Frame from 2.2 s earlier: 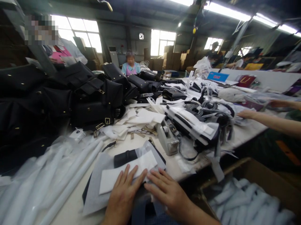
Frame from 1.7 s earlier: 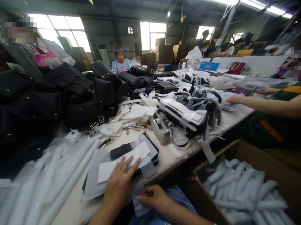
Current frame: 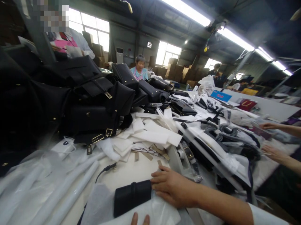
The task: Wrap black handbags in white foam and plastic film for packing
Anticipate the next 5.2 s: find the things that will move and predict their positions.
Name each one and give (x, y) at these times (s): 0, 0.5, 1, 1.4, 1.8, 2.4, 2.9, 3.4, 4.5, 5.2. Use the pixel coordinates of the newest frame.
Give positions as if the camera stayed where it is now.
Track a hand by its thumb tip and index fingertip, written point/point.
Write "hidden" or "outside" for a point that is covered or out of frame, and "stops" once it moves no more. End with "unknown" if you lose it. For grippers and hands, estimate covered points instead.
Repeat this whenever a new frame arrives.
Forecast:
translucent white wrapping strip: (162, 206) (167, 210) outside outside outside outside outside (170, 220) (168, 213) (167, 212)
right hand: (159, 196)/(152, 197) outside outside outside outside outside outside outside outside outside

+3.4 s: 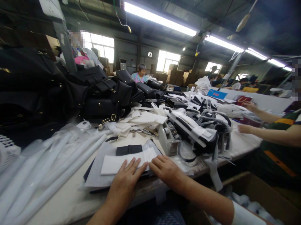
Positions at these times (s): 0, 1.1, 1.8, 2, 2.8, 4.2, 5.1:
translucent white wrapping strip: (150, 156) (150, 154) (150, 154) (149, 154) (150, 156) (153, 165) (148, 156)
left hand: (127, 179)/(147, 163) (127, 178)/(148, 164) (134, 176)/(148, 169) (134, 176)/(149, 168) (134, 176)/(151, 168) (135, 177)/(151, 168) (138, 177)/(148, 168)
right hand: (151, 168)/(151, 168) (157, 166)/(152, 164) (154, 168)/(152, 162) (154, 164)/(153, 164) (166, 177)/(158, 170) (166, 192)/(160, 190) (152, 161)/(155, 162)

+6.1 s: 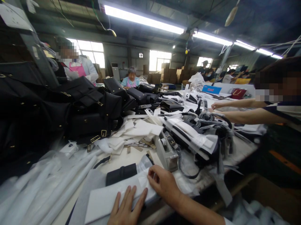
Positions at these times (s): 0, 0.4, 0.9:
right hand: (151, 178)/(149, 178) (147, 176)/(144, 162) (145, 177)/(141, 164)

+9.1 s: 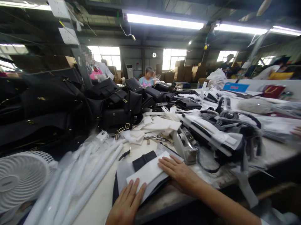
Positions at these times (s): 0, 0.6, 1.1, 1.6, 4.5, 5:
black handbag covered in white foam: (146, 174) (145, 171) (147, 171) (148, 167) hidden hidden
translucent white wrapping strip: hidden hidden hidden hidden (249, 186) (261, 209)
left hand: (127, 202)/(145, 186) (124, 197)/(138, 183) (129, 196)/(139, 181) (126, 187)/(137, 177) unknown
right hand: (168, 179)/(156, 167) (155, 184)/(144, 176) (150, 195)/(144, 175) (150, 195)/(143, 181) (264, 197)/(260, 200) outside

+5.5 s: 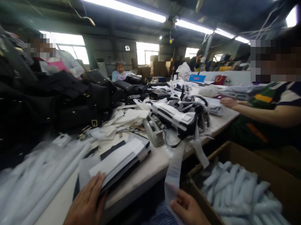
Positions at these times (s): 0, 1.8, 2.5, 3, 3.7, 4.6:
black handbag covered in white foam: (114, 164) (105, 156) (88, 153) (82, 149) (96, 150) (108, 157)
translucent white wrapping strip: (137, 148) (124, 133) (107, 124) (99, 124) (115, 129) (131, 141)
translucent white wrapping strip: (174, 178) (137, 169) (128, 167) (124, 179) hidden hidden
left hand: (103, 193)/(104, 174) (79, 185)/(77, 170) (65, 183)/(60, 173) (61, 177)/(56, 169) (66, 181)/(67, 165) (77, 191)/(87, 169)
right hand: (173, 201)/(164, 187) (116, 184)/(106, 198) (102, 194)/(90, 182) (95, 186)/(87, 176) unknown

